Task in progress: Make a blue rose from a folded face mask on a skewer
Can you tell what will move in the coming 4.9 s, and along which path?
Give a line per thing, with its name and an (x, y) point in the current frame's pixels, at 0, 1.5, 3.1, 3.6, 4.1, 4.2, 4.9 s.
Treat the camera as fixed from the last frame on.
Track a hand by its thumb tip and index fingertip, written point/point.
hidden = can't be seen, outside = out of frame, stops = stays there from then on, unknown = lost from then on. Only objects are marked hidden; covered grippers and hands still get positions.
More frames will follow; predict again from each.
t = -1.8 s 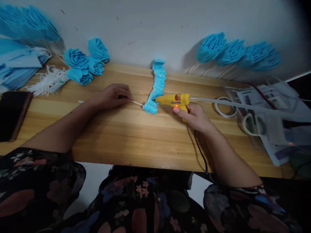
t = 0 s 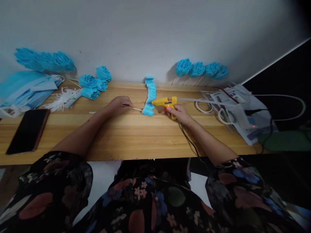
right hand: (165, 107)/(168, 115) (165, 113)/(166, 114) (166, 111)/(165, 115) (167, 110)/(166, 114) (169, 103)/(166, 110) (168, 104)/(165, 110) (168, 108)/(167, 114)

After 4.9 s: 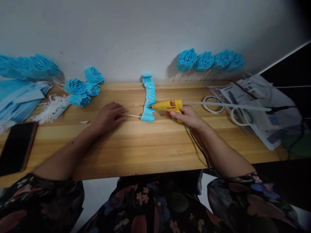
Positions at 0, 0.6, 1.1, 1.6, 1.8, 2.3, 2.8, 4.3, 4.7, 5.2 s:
yellow hot glue gun: (170, 106) (169, 107) (167, 107) (166, 108) (166, 108) (165, 109) (164, 109) (171, 107) (168, 108) (167, 109)
left hand: (126, 117)/(127, 113) (126, 115)/(126, 114) (125, 115)/(126, 114) (126, 114)/(126, 115) (126, 115)/(126, 115) (125, 114)/(126, 115) (126, 113)/(127, 116) (127, 116)/(127, 119) stops
right hand: (169, 113)/(169, 117) (168, 115)/(167, 117) (166, 115)/(167, 118) (165, 116)/(169, 119) (164, 115)/(169, 119) (163, 117)/(165, 118) (163, 117)/(161, 113) (169, 116)/(173, 119) (165, 117)/(171, 120) (164, 117)/(168, 118)

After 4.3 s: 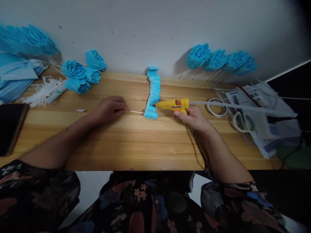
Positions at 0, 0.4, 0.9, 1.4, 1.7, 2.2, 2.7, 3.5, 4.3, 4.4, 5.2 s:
yellow hot glue gun: (175, 104) (171, 105) (170, 106) (170, 106) (171, 106) (174, 106) (178, 106) (183, 96) (186, 95) (186, 94) (177, 94)
right hand: (172, 113)/(174, 117) (167, 114)/(173, 118) (167, 114)/(170, 116) (167, 114)/(169, 116) (167, 114)/(169, 115) (171, 115)/(172, 115) (175, 115)/(175, 118) (176, 102)/(177, 107) (182, 100)/(178, 104) (181, 100)/(178, 104) (174, 103)/(171, 106)

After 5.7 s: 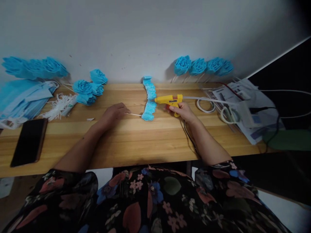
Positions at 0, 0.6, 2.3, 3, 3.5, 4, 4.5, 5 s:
yellow hot glue gun: (171, 100) (171, 101) hidden (164, 108) (164, 106) (167, 108) (164, 109) (167, 111)

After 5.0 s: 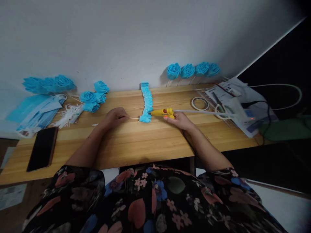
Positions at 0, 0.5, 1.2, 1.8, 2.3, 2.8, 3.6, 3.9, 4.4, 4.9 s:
yellow hot glue gun: (164, 113) (164, 114) (169, 108) (168, 109) (167, 109) (164, 111) (160, 113) (164, 110) stops
right hand: (162, 118)/(162, 117) (162, 119)/(160, 116) (166, 113)/(168, 118) (164, 114)/(166, 117) (164, 116)/(165, 118) unknown

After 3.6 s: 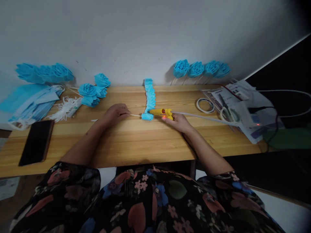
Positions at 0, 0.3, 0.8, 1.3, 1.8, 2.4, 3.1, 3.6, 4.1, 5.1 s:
yellow hot glue gun: (163, 113) (167, 109) (163, 113) (165, 111) (164, 112) (164, 112) (167, 113) (169, 113) (172, 109) (170, 109)

